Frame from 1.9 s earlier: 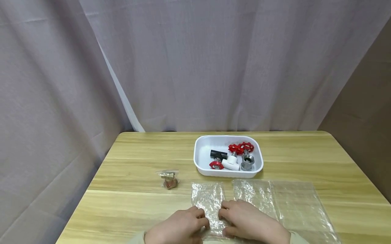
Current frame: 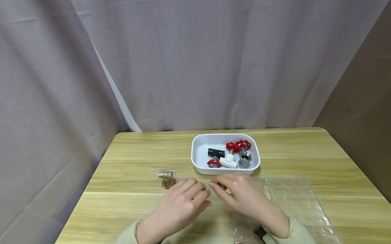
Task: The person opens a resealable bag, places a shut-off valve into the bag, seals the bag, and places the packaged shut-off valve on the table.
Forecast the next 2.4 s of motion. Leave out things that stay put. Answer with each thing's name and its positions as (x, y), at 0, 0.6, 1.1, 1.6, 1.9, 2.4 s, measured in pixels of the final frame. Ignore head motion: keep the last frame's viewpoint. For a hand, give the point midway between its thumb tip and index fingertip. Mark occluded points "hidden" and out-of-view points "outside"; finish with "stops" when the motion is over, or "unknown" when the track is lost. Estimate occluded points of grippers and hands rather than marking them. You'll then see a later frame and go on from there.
small clear resealable bag: (206, 187) (203, 185) (207, 177) (203, 178) (201, 181) (197, 176)
left hand: (215, 195) (212, 192) (213, 194) (209, 194) (205, 194) (197, 185)
right hand: (217, 184) (212, 185) (226, 162) (221, 162) (218, 168) (224, 163)

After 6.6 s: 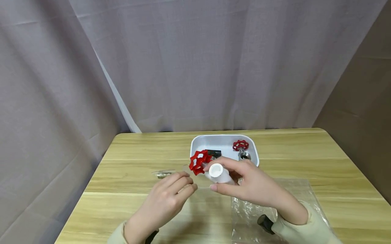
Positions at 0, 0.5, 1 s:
small clear resealable bag: (197, 180) (195, 183) (197, 189)
white shut-off valve with red handwheel: (212, 170) (211, 176) (213, 179)

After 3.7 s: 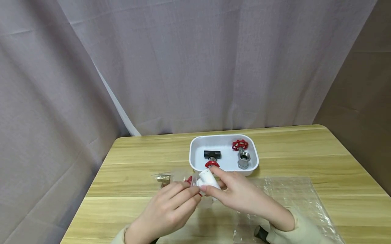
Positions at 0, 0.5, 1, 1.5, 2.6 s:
small clear resealable bag: (188, 184) (191, 196) (192, 215) (197, 220) (197, 213)
white shut-off valve with red handwheel: (203, 182) (201, 189) (200, 202) (203, 210) (197, 218)
left hand: (205, 197) (203, 199) (201, 205) (198, 202) (199, 197)
right hand: (209, 184) (203, 189) (203, 201) (206, 198) (219, 203)

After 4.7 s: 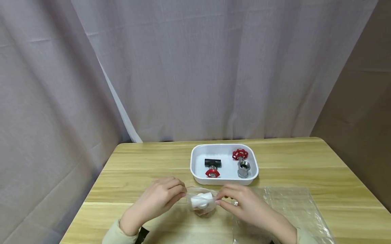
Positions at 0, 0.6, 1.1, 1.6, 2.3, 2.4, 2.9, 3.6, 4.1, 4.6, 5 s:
small clear resealable bag: (202, 201) (200, 205) (199, 206) (199, 207) (198, 207) (198, 207) (199, 207) (197, 208) (195, 211) (197, 218) (197, 222)
white shut-off valve with red handwheel: (202, 203) (200, 206) (200, 207) (199, 208) (199, 207) (199, 207) (199, 207) (196, 210) (192, 214) (195, 220) (195, 224)
left hand: (193, 192) (190, 197) (189, 198) (190, 196) (191, 197) (190, 199) (189, 198) (191, 195) (197, 200) (202, 204) (203, 205)
right hand: (223, 200) (223, 196) (223, 197) (223, 196) (220, 192) (220, 193) (221, 195) (223, 196) (207, 199) (203, 204) (203, 207)

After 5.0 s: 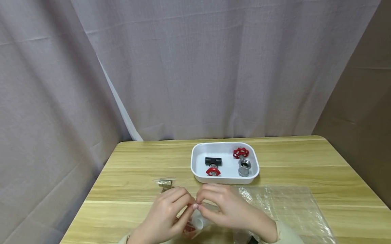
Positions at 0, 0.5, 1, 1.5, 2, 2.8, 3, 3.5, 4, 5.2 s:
small clear resealable bag: (197, 221) (198, 224) (201, 221) (201, 218) (198, 213) (197, 211) (195, 211) (188, 203) (196, 201) (207, 221)
white shut-off valve with red handwheel: (195, 223) (197, 226) (199, 223) (199, 219) (196, 216) (194, 213) (192, 214) (184, 205) (196, 203) (209, 223)
left hand: (203, 205) (204, 207) (203, 206) (201, 204) (193, 198) (194, 198) (192, 196) (183, 190) (181, 190) (211, 207)
right hand: (203, 206) (206, 209) (214, 211) (220, 209) (225, 206) (226, 205) (226, 208) (220, 197) (224, 195) (214, 209)

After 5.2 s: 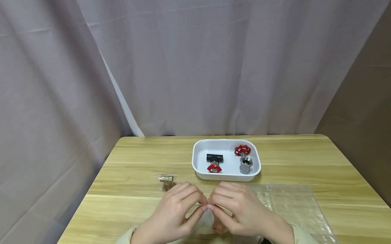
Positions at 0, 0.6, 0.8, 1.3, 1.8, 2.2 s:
small clear resealable bag: (209, 218) (210, 215) (211, 215) (211, 212) (204, 198) (200, 188)
white shut-off valve with red handwheel: (211, 220) (212, 216) (213, 217) (212, 212) (204, 200) (198, 189)
left hand: (213, 204) (211, 204) (207, 204) (200, 206) (195, 192) (193, 177)
right hand: (216, 206) (222, 201) (224, 199) (227, 194) (224, 182) (221, 175)

